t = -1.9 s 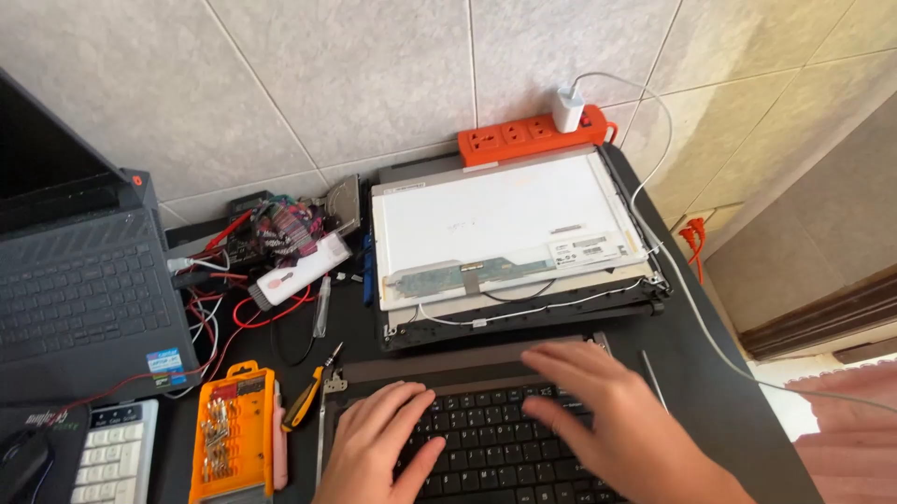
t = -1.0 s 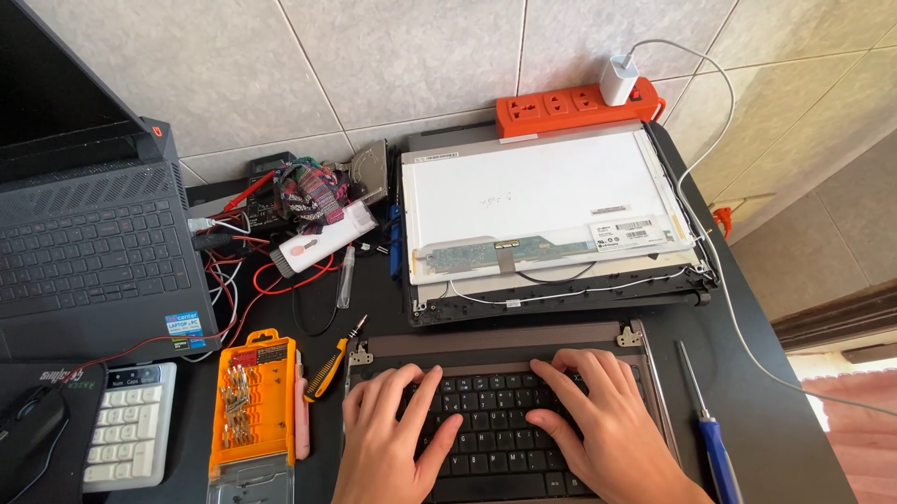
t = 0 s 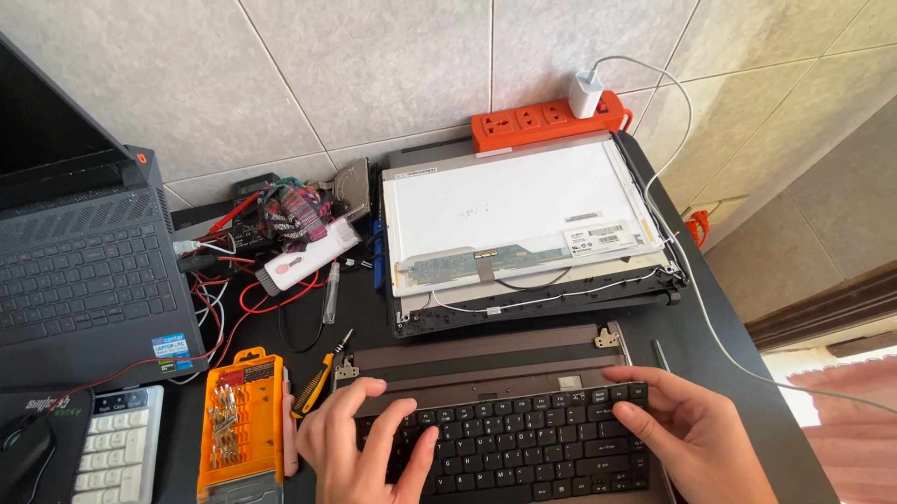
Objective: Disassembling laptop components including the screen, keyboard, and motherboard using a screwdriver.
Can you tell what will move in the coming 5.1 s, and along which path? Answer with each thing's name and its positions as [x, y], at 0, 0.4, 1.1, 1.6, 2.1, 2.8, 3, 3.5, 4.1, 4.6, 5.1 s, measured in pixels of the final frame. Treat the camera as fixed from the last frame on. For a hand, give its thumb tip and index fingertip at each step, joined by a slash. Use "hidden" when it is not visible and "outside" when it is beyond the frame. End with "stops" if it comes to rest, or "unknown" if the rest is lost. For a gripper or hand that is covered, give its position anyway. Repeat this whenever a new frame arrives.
black detached laptop keyboard: [505, 451] [487, 441] [477, 380] [509, 224] [504, 181] stops
brown laptop top cover: [491, 386] [491, 386] [491, 386] [491, 386] [491, 386] [491, 386] [491, 386] [491, 386] [483, 450] [482, 458] [479, 496]
left hand: [429, 426]/[412, 407] [369, 423]/[335, 379] [327, 373]/[319, 364] [400, 244]/[372, 219] [439, 196]/[393, 170] [452, 209]/[409, 173] [461, 252]/[431, 205] [361, 437]/[356, 407] [342, 458]/[339, 432] [351, 461]/[342, 435] [433, 501]/[384, 429]
right hand: [619, 407]/[604, 378] [620, 389]/[605, 381] [616, 369]/[627, 301] [622, 192]/[641, 166] [589, 169]/[601, 165] [584, 168]/[599, 156] [568, 195]/[586, 170] [628, 404]/[629, 374] [614, 426]/[638, 370] [628, 410]/[651, 365] [628, 382]/[620, 332]

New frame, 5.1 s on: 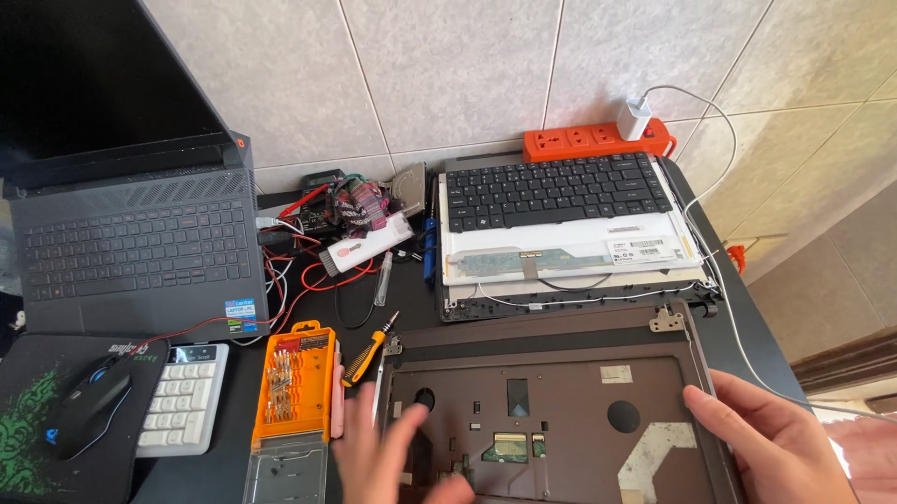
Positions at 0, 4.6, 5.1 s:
blue-handled screwdriver: hidden [732, 486] outside
right hand: [666, 366]/[659, 326] outside/[741, 472] outside/[621, 461]

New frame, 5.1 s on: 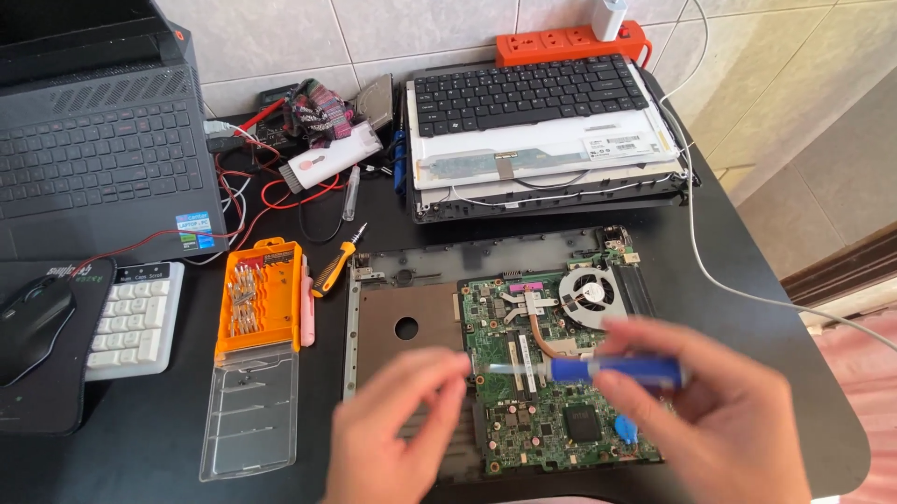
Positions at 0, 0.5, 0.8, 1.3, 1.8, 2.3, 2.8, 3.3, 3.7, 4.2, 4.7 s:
blue-handled screwdriver: [589, 370] [516, 212] [510, 206] [501, 219] [503, 225] [505, 234] [501, 236] stops
left hand: [456, 385]/[468, 369] [520, 261]/[529, 253] [505, 239]/[522, 222] [495, 248]/[503, 255] [496, 251]/[506, 256] [502, 261]/[514, 261] [516, 267]/[492, 280] [512, 267]/[510, 266] [512, 267]/[512, 262] [513, 266]/[505, 266] [512, 267]/[506, 272]
right hand: [601, 383]/[604, 325] [494, 216]/[510, 169] [495, 196]/[515, 171] [483, 200]/[496, 179] [481, 213]/[507, 197] [519, 202]/[495, 209] [488, 228]/[463, 193] [489, 217]/[468, 187] [490, 218]/[475, 183] [502, 211]/[475, 184] [488, 225]/[472, 191]

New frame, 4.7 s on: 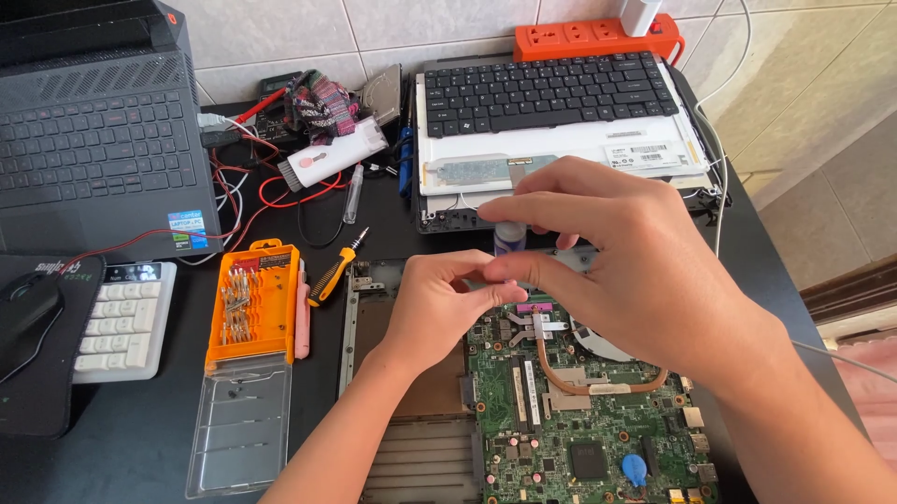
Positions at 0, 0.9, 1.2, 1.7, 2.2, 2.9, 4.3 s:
blue-handled screwdriver: [509, 258] [520, 257] [518, 255] [516, 257] [504, 262] [515, 250] [478, 272]
left hand: [522, 291]/[516, 296] [525, 289]/[517, 294] [516, 280]/[530, 277] [522, 288]/[526, 288] [531, 298]/[511, 306] [518, 291]/[517, 283] [483, 298]/[492, 303]
right hand: [499, 260]/[483, 219] [510, 238]/[484, 193] [518, 235]/[485, 211] [519, 238]/[484, 213] [505, 256]/[480, 218] [536, 227]/[494, 190] [471, 266]/[459, 227]

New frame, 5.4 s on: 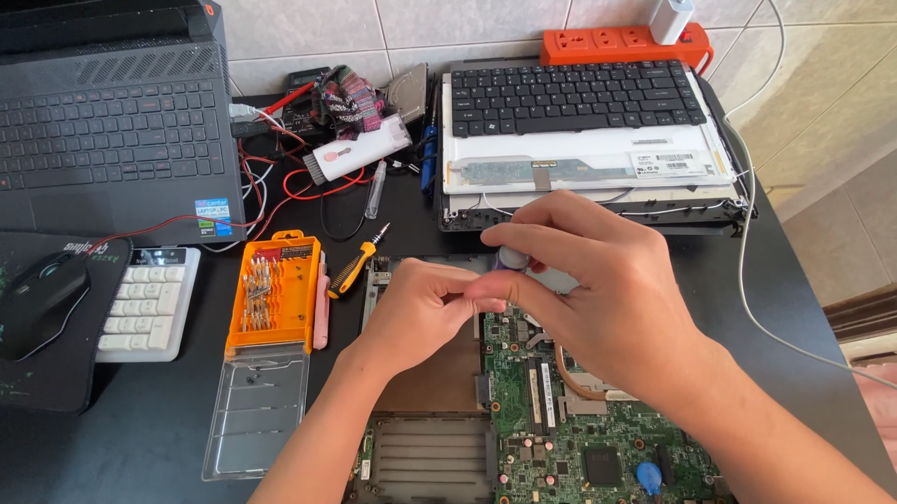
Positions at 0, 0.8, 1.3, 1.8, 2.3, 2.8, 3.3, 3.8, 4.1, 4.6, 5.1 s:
left hand: [480, 296]/[505, 310] [504, 296]/[509, 293] [504, 298]/[504, 301] [503, 298]/[489, 299] [505, 302]/[501, 296] [508, 306]/[504, 301] [509, 304]/[495, 307] [504, 304]/[498, 306] [499, 297]/[506, 298] stops
right hand: [479, 284]/[488, 240] [502, 251]/[476, 203] [493, 260]/[469, 239] [497, 257]/[470, 223] [499, 259]/[470, 233] [498, 262]/[470, 238] [492, 265]/[467, 242] [493, 267]/[472, 230] [492, 264]/[482, 207] stops

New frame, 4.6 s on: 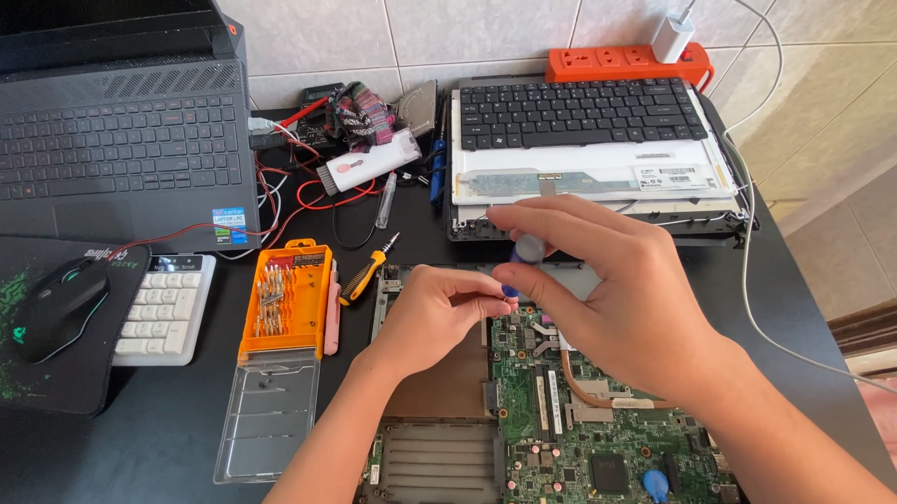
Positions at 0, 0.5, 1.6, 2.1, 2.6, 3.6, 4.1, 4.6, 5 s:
blue-handled screwdriver: [514, 280] [513, 276] [527, 259] [551, 252] [583, 274] [660, 339] [527, 347] [534, 317] [537, 316]
left hand: [511, 306]/[515, 307] [512, 308]/[516, 303] [512, 303]/[513, 301] [502, 293]/[511, 274] [511, 292]/[519, 287] [494, 361]/[514, 353] [497, 383]/[515, 356] [530, 341]/[542, 352] [533, 343]/[529, 369]
right hand: [506, 268]/[497, 217] [507, 266]/[495, 218] [532, 243]/[526, 200] [554, 237]/[549, 192] [564, 261]/[578, 199] [664, 330]/[681, 263] [512, 354]/[528, 319] [514, 309]/[543, 283] [518, 311]/[547, 290]

